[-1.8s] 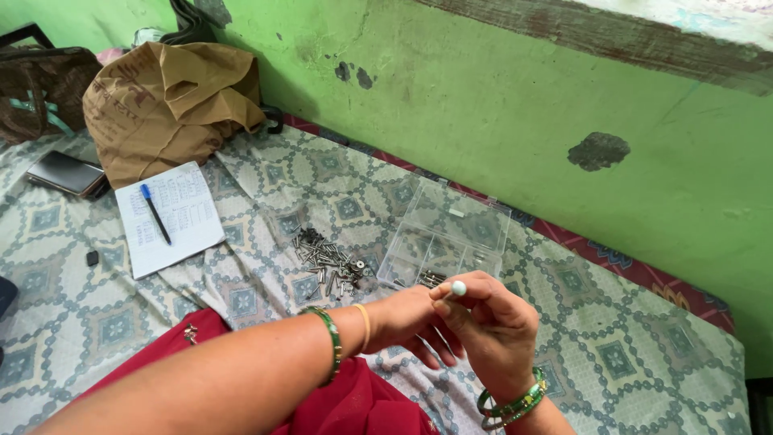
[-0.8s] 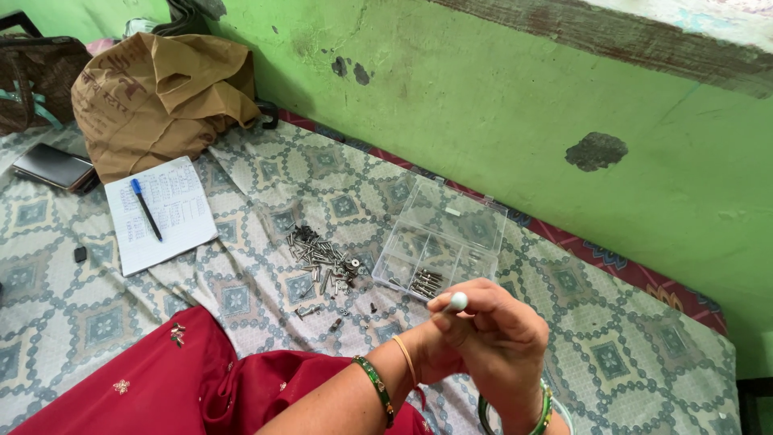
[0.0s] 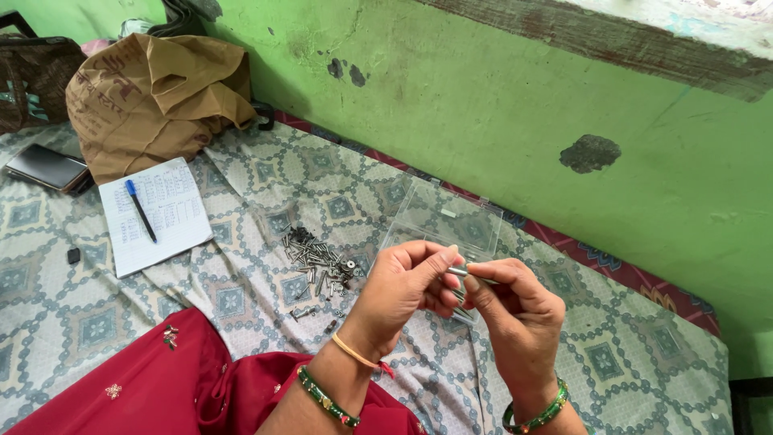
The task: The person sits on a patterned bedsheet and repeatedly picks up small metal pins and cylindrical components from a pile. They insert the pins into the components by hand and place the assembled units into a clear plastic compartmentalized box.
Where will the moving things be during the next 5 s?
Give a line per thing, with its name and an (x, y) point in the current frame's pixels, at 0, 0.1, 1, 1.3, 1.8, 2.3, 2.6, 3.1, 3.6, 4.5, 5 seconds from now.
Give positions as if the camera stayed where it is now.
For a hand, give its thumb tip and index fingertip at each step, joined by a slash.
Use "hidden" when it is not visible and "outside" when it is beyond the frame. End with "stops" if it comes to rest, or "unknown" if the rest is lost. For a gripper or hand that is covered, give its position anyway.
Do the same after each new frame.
long silver bolt with round head: (469, 274) (472, 274) (460, 272) (459, 270) (471, 273) (474, 274) (467, 265) (469, 279) (473, 276) (452, 268) (460, 272)
left hand: (447, 250)/(458, 265) (451, 254)/(460, 267) (460, 276)/(466, 266) (463, 277)/(466, 268) (460, 264)/(465, 264) (457, 268)/(464, 261) (447, 258)/(457, 258) (445, 254)/(448, 297) (449, 255)/(455, 294) (460, 269)/(464, 264) (464, 276)/(468, 271)
right hand: (471, 283)/(470, 270) (473, 282)/(473, 268) (466, 284)/(465, 266) (469, 287)/(468, 268) (472, 283)/(476, 271) (474, 287)/(478, 268) (484, 279)/(486, 262) (477, 290)/(479, 273) (479, 285)/(480, 270) (476, 283)/(475, 270) (463, 290)/(460, 268)

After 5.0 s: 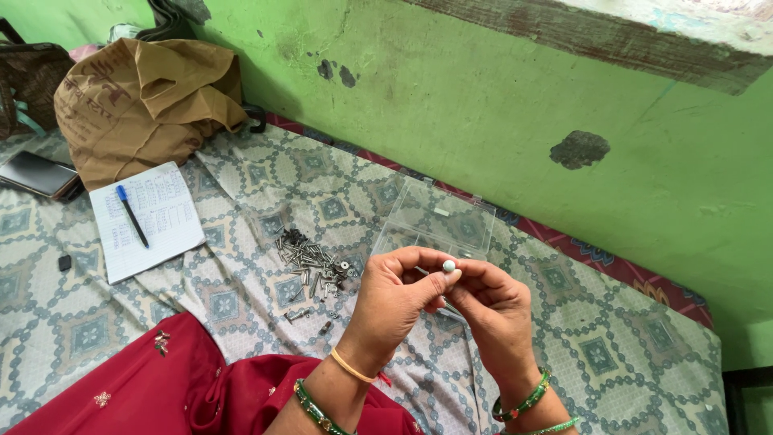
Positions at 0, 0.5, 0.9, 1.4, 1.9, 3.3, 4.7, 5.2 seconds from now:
long silver bolt with round head: (448, 268) (450, 269) (451, 271) (455, 272) (457, 274) (460, 277) (466, 282) (453, 273)
left hand: (451, 271)/(456, 266) (451, 270)/(455, 265) (453, 271)/(457, 268) (455, 275)/(459, 269) (453, 280)/(459, 272) (459, 279)/(465, 270) (470, 291)/(481, 274) (440, 255)/(460, 267)
right hand: (452, 286)/(449, 264) (448, 287)/(444, 262) (447, 287)/(443, 262) (449, 284)/(446, 267) (450, 284)/(451, 271) (450, 284)/(447, 269) (454, 285)/(469, 255) (453, 284)/(459, 268)

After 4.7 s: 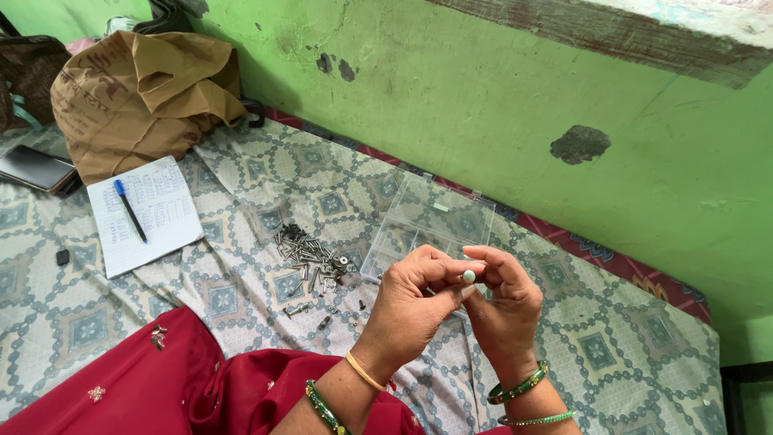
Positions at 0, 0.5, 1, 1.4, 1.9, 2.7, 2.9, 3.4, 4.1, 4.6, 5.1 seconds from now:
long silver bolt with round head: (466, 278) (453, 268) (468, 265) (471, 265) (470, 266) (468, 263) (469, 261) (471, 262) (459, 271) (466, 271) (479, 267)
left hand: (470, 287)/(481, 269) (441, 251)/(461, 263) (446, 266)/(457, 258) (450, 268)/(460, 259) (451, 266)/(461, 260) (451, 268)/(455, 257) (450, 269)/(453, 253) (454, 271)/(457, 256) (458, 273)/(462, 267) (462, 277)/(469, 269) (462, 280)/(470, 272)
right hand: (455, 281)/(470, 251) (453, 280)/(459, 264) (471, 271)/(485, 248) (475, 272)/(494, 237) (473, 272)/(494, 234) (486, 268)/(507, 232) (488, 268)/(509, 231) (489, 269)/(507, 235) (463, 279)/(471, 250) stops

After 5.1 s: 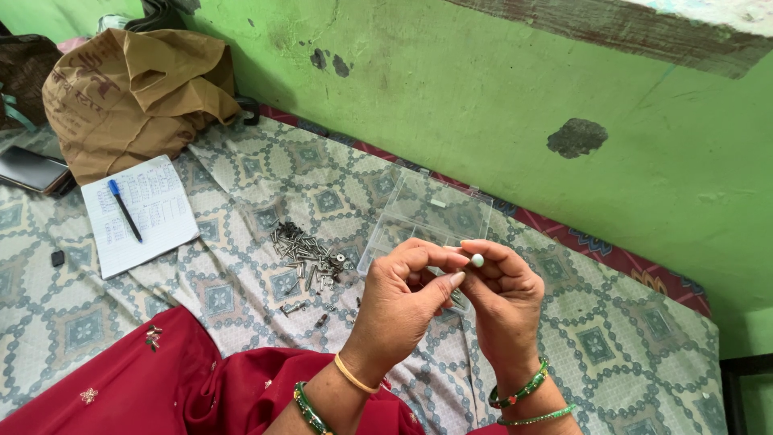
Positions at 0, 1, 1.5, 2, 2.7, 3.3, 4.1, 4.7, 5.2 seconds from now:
long silver bolt with round head: (473, 262) (453, 272) (462, 264) (467, 274) (485, 284) (465, 275) (454, 286) hidden hidden
left hand: (457, 276)/(465, 267) (451, 265)/(449, 261) (454, 271)/(454, 267) (456, 260)/(455, 281) (486, 301)/(484, 279) (459, 273)/(461, 268) (368, 248)/(372, 248) (269, 257)/(274, 258) (306, 277)/(301, 271)
right hand: (462, 271)/(468, 244) (447, 276)/(447, 257) (480, 264)/(478, 252) (492, 274)/(490, 257) (474, 305)/(466, 278) (473, 285)/(469, 271) (457, 285)/(452, 278) (452, 298)/(440, 299) (445, 292)/(440, 279)

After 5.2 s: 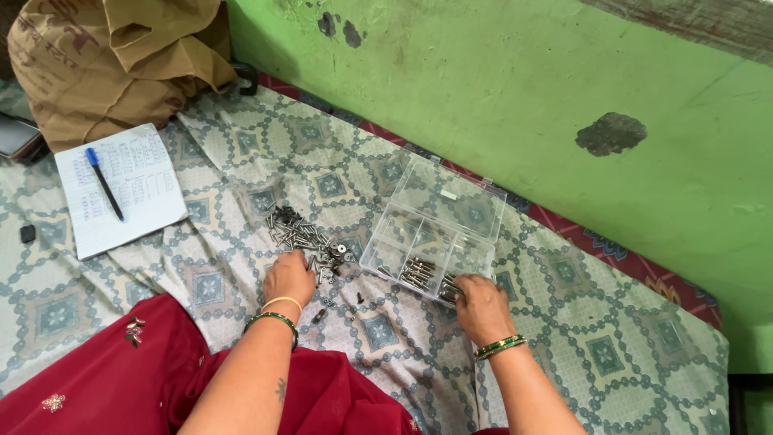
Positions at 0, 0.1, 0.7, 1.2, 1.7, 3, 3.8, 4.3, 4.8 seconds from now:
long silver bolt with round head: hidden hidden (429, 275) (493, 278) (492, 323) (487, 298) (487, 313) (490, 317) (500, 320)
left hand: (310, 271)/(304, 264) (309, 272)/(305, 269) (423, 273)/(420, 272) (488, 298)/(475, 299) (471, 329)/(461, 334) (473, 307)/(466, 312) (475, 327)/(474, 322) (479, 329)/(481, 320) (479, 338)/(478, 327)
right hand: (462, 297)/(456, 282) (460, 294)/(457, 278) (450, 280)/(437, 272) (495, 296)/(491, 279) (480, 333)/(481, 313) (501, 303)/(500, 281) (510, 319)/(506, 301) (513, 325)/(508, 308) (528, 326)/(539, 295)

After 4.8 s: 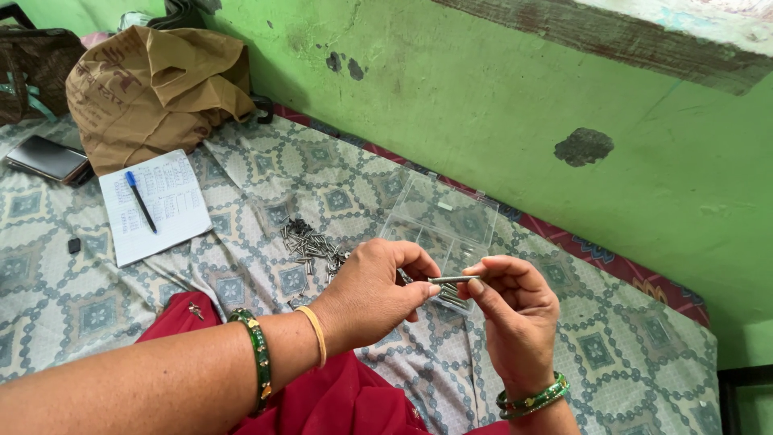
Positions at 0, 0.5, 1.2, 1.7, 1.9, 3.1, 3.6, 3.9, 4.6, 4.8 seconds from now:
long silver bolt with round head: (454, 279) (447, 295) (455, 281) (458, 285) (458, 282) (474, 292) (458, 284) (458, 292) (443, 288) (444, 288)
left hand: (434, 289)/(436, 283) (438, 301)/(442, 296) (438, 295)/(441, 285) (437, 277)/(435, 291) (435, 273)/(433, 291) (450, 278)/(440, 325) (446, 274)/(434, 302) (464, 282)/(444, 313) (444, 263)/(429, 316) (441, 268)/(429, 314)
right hand: (479, 286)/(487, 262) (459, 306)/(472, 269) (456, 297)/(456, 277) (461, 296)/(462, 280) (468, 295)/(470, 277) (465, 302)/(460, 285) (450, 299)/(451, 278) (444, 301)/(443, 288) stops

